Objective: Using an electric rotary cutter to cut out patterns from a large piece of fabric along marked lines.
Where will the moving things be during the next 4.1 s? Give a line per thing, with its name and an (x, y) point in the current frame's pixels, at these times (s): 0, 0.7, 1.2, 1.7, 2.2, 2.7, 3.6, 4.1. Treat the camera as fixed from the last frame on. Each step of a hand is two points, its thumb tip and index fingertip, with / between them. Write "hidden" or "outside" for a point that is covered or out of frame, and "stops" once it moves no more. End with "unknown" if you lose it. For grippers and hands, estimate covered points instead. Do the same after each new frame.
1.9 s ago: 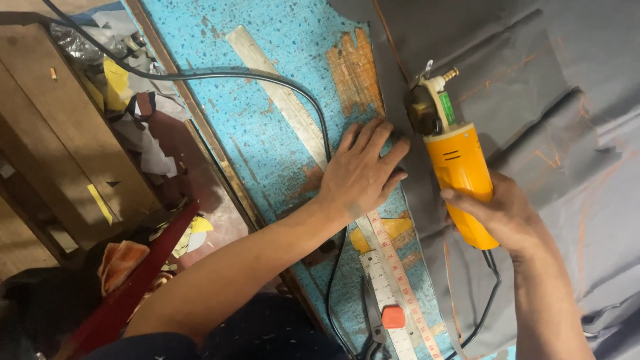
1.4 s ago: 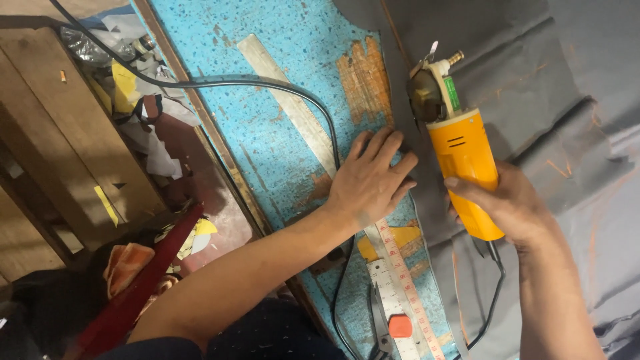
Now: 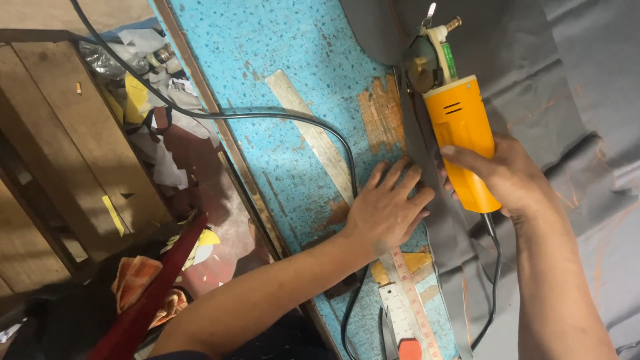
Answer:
yellow electric rotary cutter: (456, 120) (450, 97) (440, 71) (439, 66) (432, 36) (424, 5) outside outside
small gray fabric scrap: (372, 30) (372, 30) (372, 30) (372, 30) (372, 30) (372, 30) (372, 30) (365, 13)
left hand: (425, 209)/(423, 193) outside outside outside outside outside outside (343, 3)/outside
right hand: (441, 151)/(443, 158) (435, 128)/(439, 130) (425, 105)/(432, 105) (422, 99)/(427, 98) (415, 71)/(420, 74) (406, 43)/(413, 49) outside outside

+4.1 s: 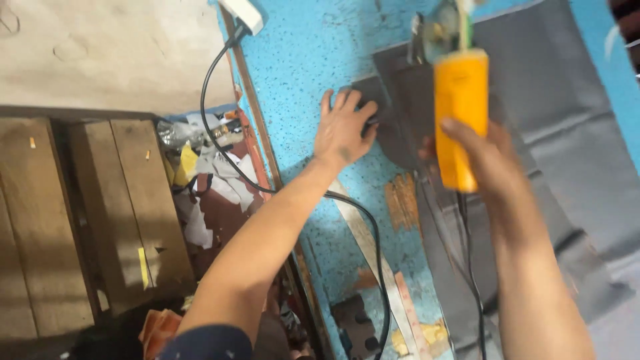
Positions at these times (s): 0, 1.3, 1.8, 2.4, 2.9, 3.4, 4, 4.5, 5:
yellow electric rotary cutter: (459, 93) outside outside outside outside outside outside outside outside
small gray fabric scrap: (385, 122) (446, 239) (550, 292) (523, 317) stops
long narrow gray fabric strip: (445, 280) (445, 280) (445, 280) (428, 309) (436, 338) stops
left hand: (374, 126)/(372, 113) (484, 338)/(479, 342) outside/(591, 347) outside outside outside outside outside outside
right hand: (438, 125)/(439, 124) outside unknown

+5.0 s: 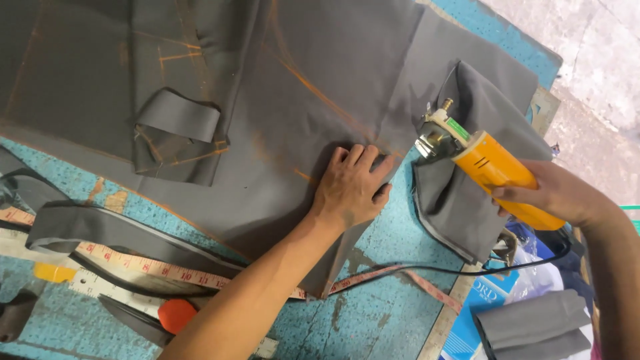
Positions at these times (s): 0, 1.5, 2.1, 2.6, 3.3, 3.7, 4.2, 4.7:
yellow electric rotary cutter: (488, 170) (478, 151) (471, 143) (468, 142) (468, 142) (466, 141) (454, 131) (437, 119)
left hand: (388, 185)/(390, 157) (376, 171)/(374, 137) (367, 174)/(366, 136) (364, 174)/(364, 135) (363, 173)/(359, 136) (363, 172)/(358, 139) (363, 171)/(358, 139) (317, 116)/(310, 84)
right hand: (492, 192)/(486, 190) (483, 178)/(479, 164) (473, 170)/(466, 157) (471, 170)/(467, 156) (470, 171)/(467, 159) (469, 169)/(464, 158) (458, 160)/(454, 148) (438, 146)/(437, 136)

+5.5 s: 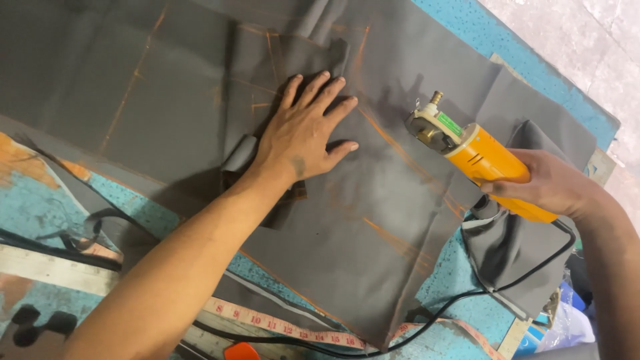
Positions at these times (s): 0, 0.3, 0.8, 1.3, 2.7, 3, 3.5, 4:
yellow electric rotary cutter: (482, 160) (470, 154) (448, 139) (425, 124) (404, 73) (407, 60) outside outside
left hand: (355, 144)/(353, 99) (354, 144)/(353, 98) (352, 141)/(350, 97) (350, 140)/(346, 96) (347, 136)/(343, 95) (347, 137)/(343, 93) (350, 140)/(347, 99) (366, 132)/(358, 87)
right hand: (484, 188)/(482, 177) (470, 180)/(471, 173) (443, 165)/(441, 162) (414, 147)/(416, 156) (391, 82)/(399, 107) (392, 69)/(399, 92) outside/(432, 35) outside/(599, 274)

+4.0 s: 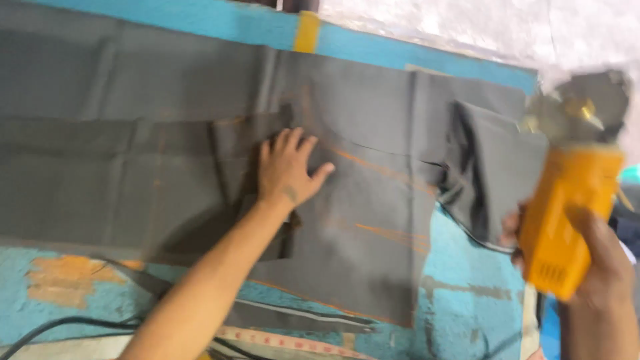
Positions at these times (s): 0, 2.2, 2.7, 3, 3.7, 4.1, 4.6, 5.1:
yellow electric rotary cutter: (572, 185) (498, 289) (554, 343) (521, 293) (539, 322) (541, 329) (535, 337) (464, 324)
left hand: (330, 164)/(312, 135) (324, 317)/(304, 291) (335, 335)/(340, 281) outside/(603, 357) (492, 352)/(535, 308) (496, 355)/(538, 313) outside/(531, 325) outside
right hand: (583, 211)/(522, 202) (513, 342)/(496, 336) outside/(534, 346) (532, 346)/(552, 309) (542, 356)/(586, 332) (541, 356)/(587, 333) outside/(587, 344) outside/(504, 331)

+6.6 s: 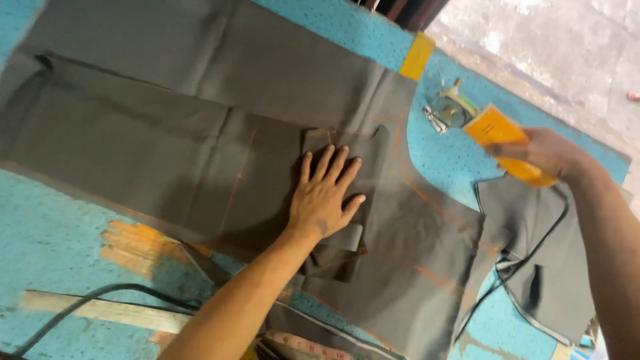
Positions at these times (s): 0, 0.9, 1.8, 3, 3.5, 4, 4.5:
yellow electric rotary cutter: (490, 132) (481, 91) (468, 99) (466, 96) (455, 97) (444, 96) (434, 96)
right hand: (489, 147)/(494, 146) (487, 111)/(494, 95) (482, 120)/(483, 100) (481, 118)/(482, 94) (472, 118)/(472, 97) (463, 117)/(463, 101) (453, 118)/(453, 103)

